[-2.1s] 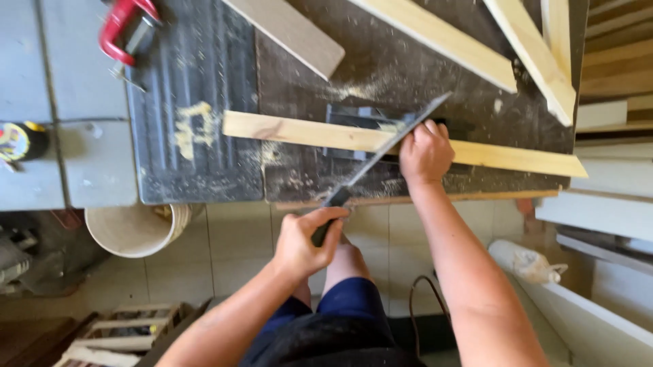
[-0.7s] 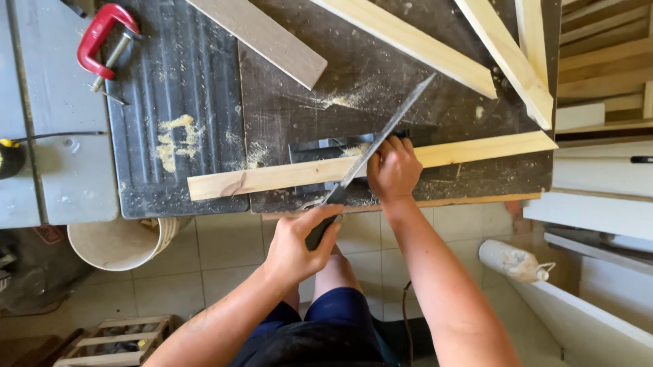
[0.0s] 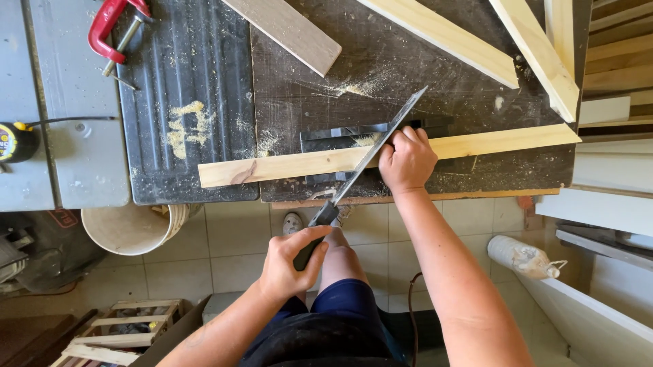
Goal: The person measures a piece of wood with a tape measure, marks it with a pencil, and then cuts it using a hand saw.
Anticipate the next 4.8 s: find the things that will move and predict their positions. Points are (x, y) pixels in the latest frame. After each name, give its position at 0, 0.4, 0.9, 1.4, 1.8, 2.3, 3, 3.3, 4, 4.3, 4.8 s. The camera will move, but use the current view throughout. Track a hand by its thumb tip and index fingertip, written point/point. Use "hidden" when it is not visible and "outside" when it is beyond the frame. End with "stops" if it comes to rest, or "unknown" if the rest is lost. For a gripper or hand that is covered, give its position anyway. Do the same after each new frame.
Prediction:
hand saw with black handle: (359, 170) (356, 175) (364, 161) (361, 152) (355, 155) (349, 159) (350, 158) (327, 184) (333, 173) (339, 173) (343, 177)
pine strip with a knot and one mitered end: (386, 155) (383, 156) (384, 153) (371, 152) (369, 149) (369, 147) (369, 145) (367, 149) (373, 141) (372, 144) (363, 147)
black miter box: (367, 151) (370, 151) (363, 146) (368, 146) (371, 141) (372, 140) (372, 137) (370, 141) (376, 133) (376, 135) (370, 139)
left hand: (322, 245)/(332, 232) (317, 247)/(330, 238) (334, 228)/(342, 221) (339, 222)/(346, 214) (337, 221)/(343, 214) (326, 225)/(331, 218) (332, 224)/(339, 217) (298, 252)/(307, 248) (310, 239)/(319, 227) (315, 243)/(319, 215) (320, 250)/(329, 228)
right hand: (392, 148)/(393, 151) (393, 147)/(392, 148) (397, 140)/(395, 141) (404, 142)/(403, 138) (408, 139)/(406, 135) (410, 137)/(408, 130) (409, 135)/(404, 131) (407, 137)/(403, 131) (416, 138)/(421, 137) (407, 134)/(409, 135) (398, 142)/(401, 141)

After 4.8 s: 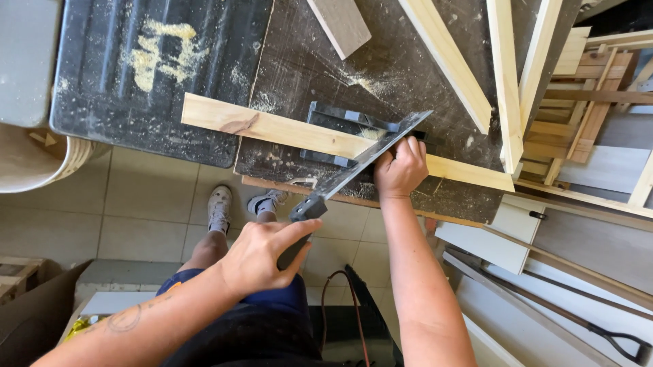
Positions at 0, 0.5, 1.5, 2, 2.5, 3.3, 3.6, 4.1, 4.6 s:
hand saw with black handle: (349, 175) (350, 169) (366, 154) (352, 169) (344, 173) (352, 168) (348, 173) stops
left hand: (306, 245)/(321, 224) (307, 234)/(321, 221) (326, 212)/(337, 206) (299, 236)/(310, 230) (294, 241)/(306, 235) (298, 230)/(314, 222) (290, 233)/(304, 224) (290, 226)/(308, 221) (288, 227)/(306, 221)
right hand: (388, 152)/(392, 151) (391, 149)/(391, 145) (397, 146)/(397, 140) (394, 145)/(394, 141) (392, 146)/(394, 136) (431, 144)/(434, 141) (489, 269)/(481, 245) (416, 286)/(411, 275) (351, 250)/(373, 227)

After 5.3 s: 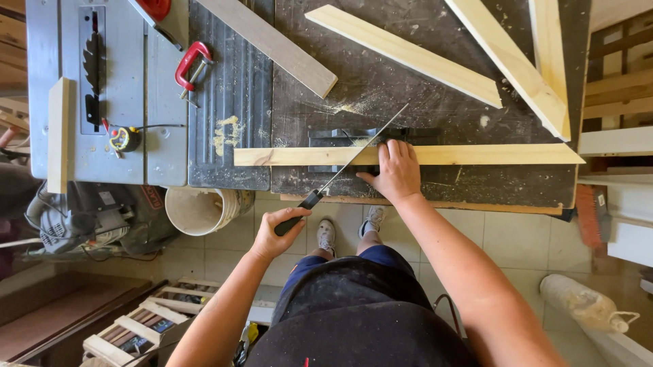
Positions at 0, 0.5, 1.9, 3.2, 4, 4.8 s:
hand saw with black handle: (341, 170) (339, 168) (323, 157) (351, 147) (359, 141) (350, 148)
pine strip with a knot and one mitered end: (404, 155) (393, 155) (377, 141) (386, 151) stops
black miter box: (372, 151) (369, 149) (358, 133) (356, 140) (350, 137) (350, 139)
left hand: (302, 222)/(310, 214) (305, 221)/(312, 211) (307, 202)/(313, 192) (312, 193)/(319, 188) (322, 188)/(331, 181) (312, 195)/(320, 188)
right hand: (364, 177)/(381, 151) (356, 176)/(384, 151) (376, 166)/(393, 140) (354, 167)/(383, 144) (351, 168)/(382, 144) (357, 172)/(382, 145)

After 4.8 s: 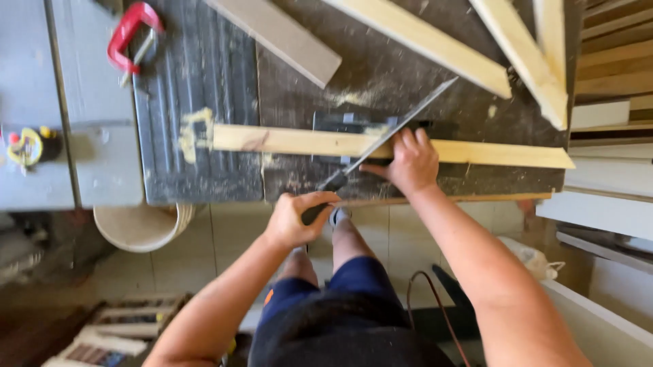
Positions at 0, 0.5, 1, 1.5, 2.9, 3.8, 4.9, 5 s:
hand saw with black handle: (371, 150) (344, 171) (343, 169) (372, 168) (360, 244) (378, 227) (372, 184) (371, 187)
pine strip with a knot and one mitered end: (390, 148) (387, 146) (385, 145) (391, 143) (459, 122) (470, 148) (409, 144) (409, 147)
black miter box: (371, 139) (368, 139) (364, 138) (384, 138) (379, 163) stops
left hand: (328, 207)/(338, 199) (304, 228)/(315, 220) (302, 229)/(313, 218) (339, 220)/(339, 206) (304, 353)/(298, 330) (217, 312)/(237, 307) (336, 256)/(339, 243) (338, 260)/(340, 248)
right hand: (364, 171)/(393, 141) (364, 168)/(397, 144) (362, 167)/(393, 140) (372, 165)/(397, 135) (458, 92)/(430, 84) (531, 136)/(600, 158) (407, 159)/(413, 137) (405, 162)/(411, 140)

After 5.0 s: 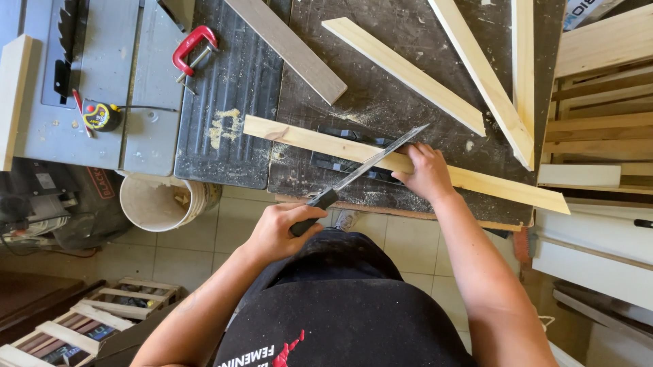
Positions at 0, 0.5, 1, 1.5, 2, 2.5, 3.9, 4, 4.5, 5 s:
hand saw with black handle: (356, 172) (351, 173) (345, 174) (342, 178) (337, 177) (333, 180) (338, 169) (339, 168) (335, 172) (339, 167)
pine strip with a knot and one mitered end: (401, 163) (395, 165) (389, 166) (388, 168) (384, 165) (381, 166) (376, 167) (373, 169) stops
black miter box: (365, 156) (365, 156) (365, 156) (365, 156) (358, 159) (355, 160) (350, 147) (346, 148) stops
left hand: (322, 225)/(325, 217) (313, 225)/(315, 215) (315, 229)/(315, 222) (310, 228)/(311, 218) (298, 221)/(303, 209) (291, 221)/(301, 209) (300, 221)/(308, 208) (302, 215)/(312, 202) (296, 223)/(305, 218) (298, 215)/(310, 206)
right hand: (397, 175)/(404, 157) (393, 177)/(398, 158) (388, 178)/(393, 159) (387, 177)/(391, 165) (363, 185)/(382, 157) (363, 185)/(380, 158) (384, 170)/(385, 172) (386, 172)/(386, 172) (390, 159)/(385, 165) (388, 164)/(388, 162)

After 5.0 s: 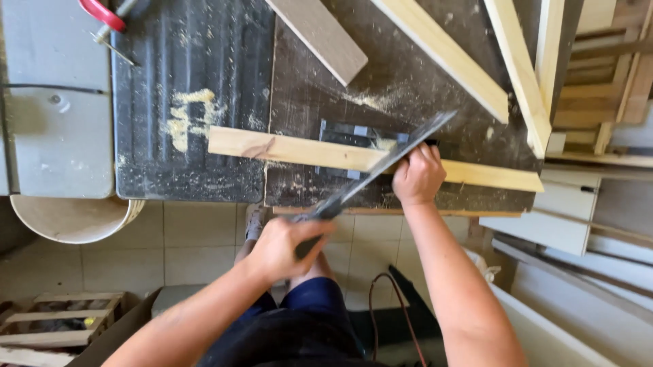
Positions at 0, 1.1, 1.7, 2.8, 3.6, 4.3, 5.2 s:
hand saw with black handle: (368, 177) (359, 188) (353, 190) (355, 186) (355, 186) (350, 191) (346, 188)
pine strip with a knot and one mitered end: (380, 161) (374, 162) (373, 162) (366, 161) (367, 160) (368, 161) (370, 155)
left hand: (320, 243)/(335, 230) (323, 262)/(334, 251) (312, 259)/(327, 242) (319, 258)/(334, 242) (318, 255)/(331, 244) (309, 260)/(322, 244) (312, 257)/(322, 245)
right hand: (404, 158)/(403, 156) (406, 164)/(404, 160) (421, 154)/(417, 155) (402, 166)/(404, 161) (403, 163)/(403, 155) stops

